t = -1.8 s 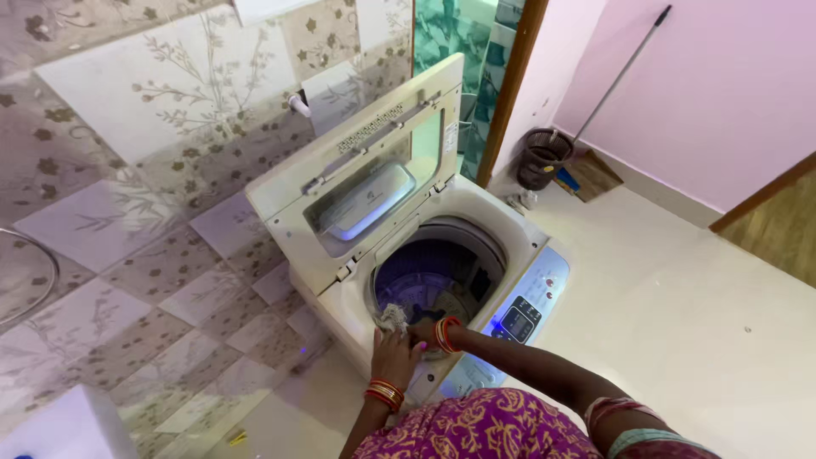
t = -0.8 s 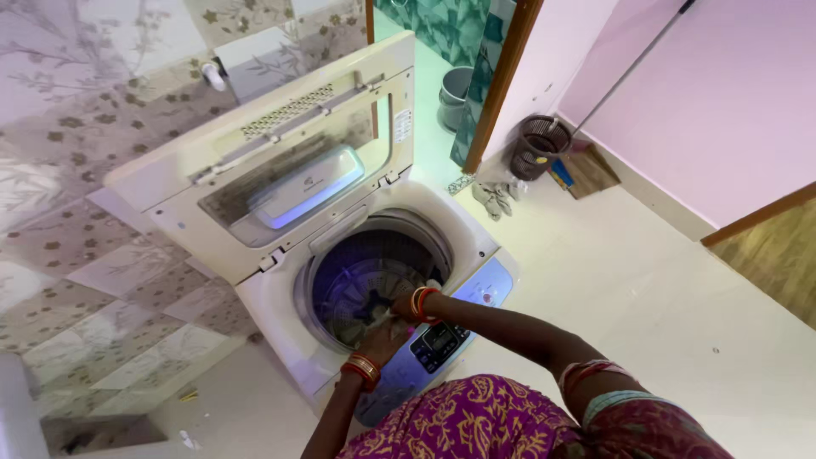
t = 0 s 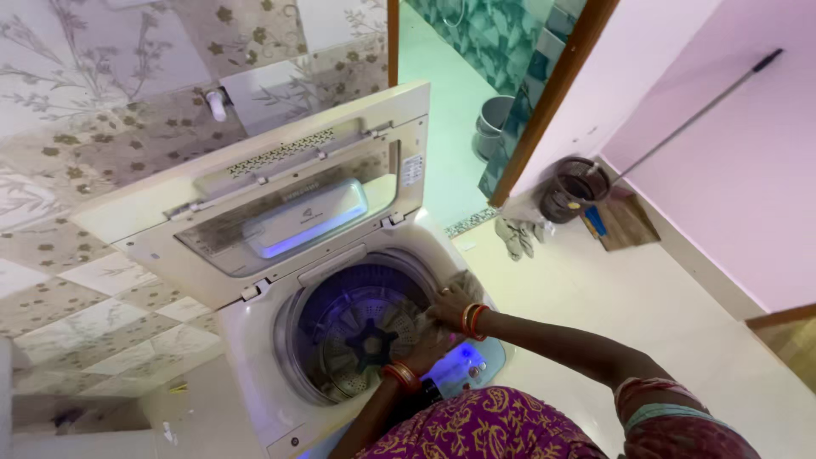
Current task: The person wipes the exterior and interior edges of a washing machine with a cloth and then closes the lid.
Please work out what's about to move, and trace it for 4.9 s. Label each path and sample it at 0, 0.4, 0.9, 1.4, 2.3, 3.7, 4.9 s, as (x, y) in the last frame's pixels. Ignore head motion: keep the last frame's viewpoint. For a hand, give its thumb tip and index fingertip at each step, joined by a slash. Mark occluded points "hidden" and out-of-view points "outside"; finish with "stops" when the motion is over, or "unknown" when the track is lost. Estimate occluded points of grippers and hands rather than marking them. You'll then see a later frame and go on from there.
grey cleaning cloth: (456, 293) (395, 241) (360, 258) (425, 276) (397, 333) (264, 370) (239, 314)
left hand: (455, 335)/(452, 314) (414, 265)/(398, 248) (371, 273)/(365, 265) (423, 296)/(430, 295) (411, 359)/(408, 359) (261, 395)/(240, 373) (262, 328)/(228, 310)
right hand: (440, 320)/(432, 315) (399, 261)/(388, 253) (360, 279)/(345, 279) (421, 290)/(416, 282) (396, 344)/(406, 339) (261, 434)/(260, 388) (236, 371)/(218, 340)

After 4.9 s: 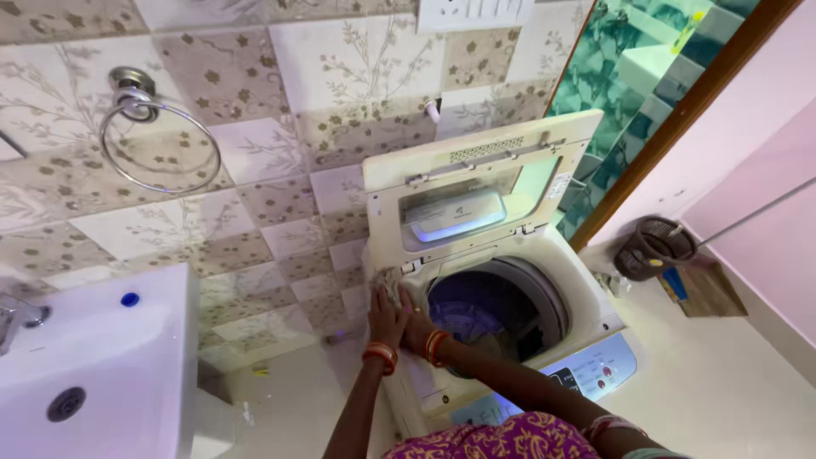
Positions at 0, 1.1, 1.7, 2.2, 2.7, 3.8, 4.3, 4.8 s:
grey cleaning cloth: (393, 288) (417, 390) (504, 397) (594, 349) (590, 338) (589, 340) (568, 366) (484, 403)
left hand: (408, 305)/(380, 285) (410, 442)/(406, 430) (516, 451)/(485, 422) (533, 448)/(504, 404) (541, 421)/(513, 373) (528, 382)/(519, 377) (524, 384)/(517, 366) (520, 458)/(510, 420)
right hand: (386, 336)/(377, 306) outside (536, 446)/(528, 426) (592, 371)/(603, 347) (596, 356)/(609, 343) (591, 360)/(605, 351) (546, 393)/(556, 380) outside/(470, 445)

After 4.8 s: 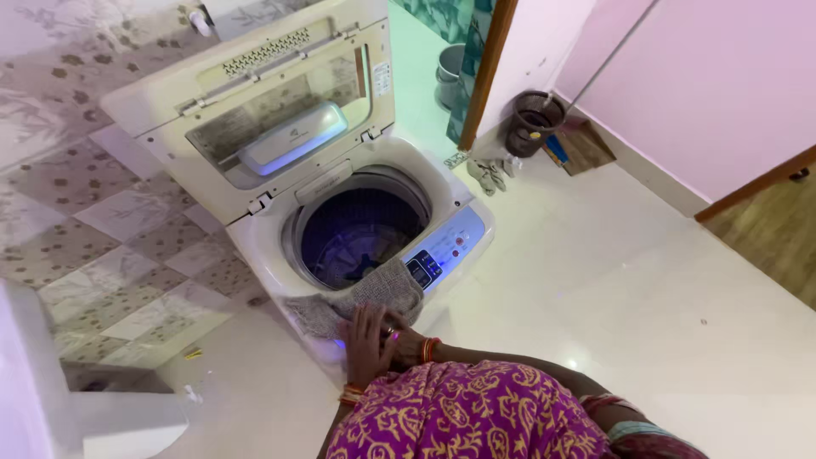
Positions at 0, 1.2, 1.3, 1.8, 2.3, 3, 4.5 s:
grey cleaning cloth: (361, 300) (435, 239) (434, 237) (434, 215) (362, 97) (286, 31) (410, 222)
washing machine lid with glass window: (281, 117) (281, 117) (281, 117) (281, 117) (281, 117) (282, 124) (337, 179)
left hand: (395, 334)/(381, 305) (439, 273)/(432, 237) (437, 271)/(431, 236) (228, 143)/(196, 115) (234, 101)/(201, 55) (273, 57)/(254, 37) (372, 231)/(372, 217)
right hand: (374, 363)/(360, 339) (413, 277)/(413, 247) (414, 269)/(414, 242) (443, 208)/(449, 205) (394, 68)/(381, 72) (266, 13)/(284, 22) (405, 197)/(389, 203)

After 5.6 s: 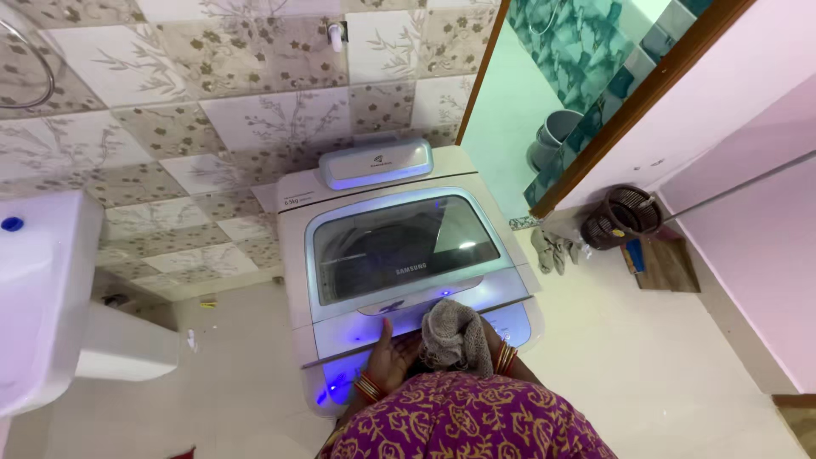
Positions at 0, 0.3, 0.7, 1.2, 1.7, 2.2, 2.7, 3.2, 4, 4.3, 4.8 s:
grey cleaning cloth: (453, 335) (451, 335) (451, 332) (448, 334) (446, 333) (439, 342) (436, 325) (431, 325) (428, 315) (428, 322) (351, 364)
left hand: (385, 320)/(412, 325) (384, 319)/(408, 325) (384, 318)/(407, 327) (385, 319)/(404, 330) (387, 321)/(410, 332) (386, 319)/(414, 331) (386, 320)/(411, 334) (394, 324)/(413, 343) (376, 332)/(392, 334) (402, 353)/(398, 321) (357, 424)/(348, 388)
right hand: (454, 300)/(440, 299) (452, 301)/(442, 299) (452, 301)/(448, 297) (447, 315)/(448, 308) (445, 315)/(447, 308) (435, 313)/(438, 304) (414, 303)/(421, 291) (411, 301)/(421, 292) (408, 334)/(410, 300) (386, 355)/(390, 315) (328, 429)/(313, 388)

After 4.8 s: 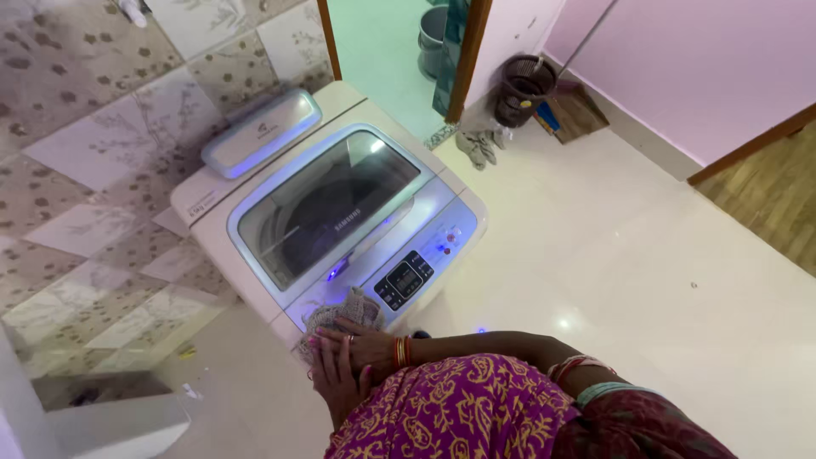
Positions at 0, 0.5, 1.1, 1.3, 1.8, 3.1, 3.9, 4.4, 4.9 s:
grey cleaning cloth: (338, 321) (369, 298) (373, 289) (373, 293) (372, 307) (278, 244) (240, 199) (237, 182) (234, 191)
left hand: (369, 366)/(344, 341) (405, 338)/(386, 309) (408, 323)/(390, 292) (407, 322)/(389, 292) (398, 342)/(383, 311) (269, 271)/(252, 246) (223, 213)/(216, 195) (205, 192)/(211, 174) (197, 200)/(202, 181)
right hand: (347, 384)/(315, 359) (373, 354)/(351, 322) (379, 331)/(359, 305) (378, 332)/(357, 308) (362, 349)/(348, 316) (263, 285)/(246, 256) (221, 236)/(207, 206) (207, 207)/(208, 192) (206, 215)/(214, 207)

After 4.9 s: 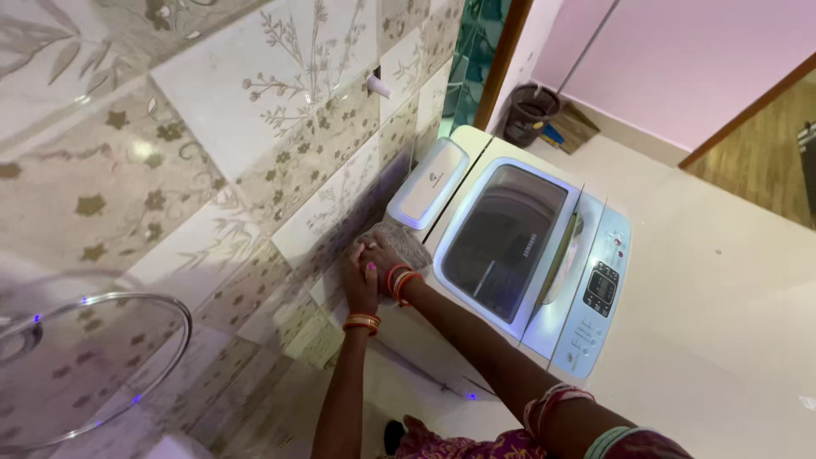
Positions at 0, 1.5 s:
grey cleaning cloth: (395, 246) (556, 342)
left hand: (372, 262)/(360, 244) (577, 397)/(556, 355)
right hand: (368, 278)/(369, 268) (556, 378)/(561, 343)

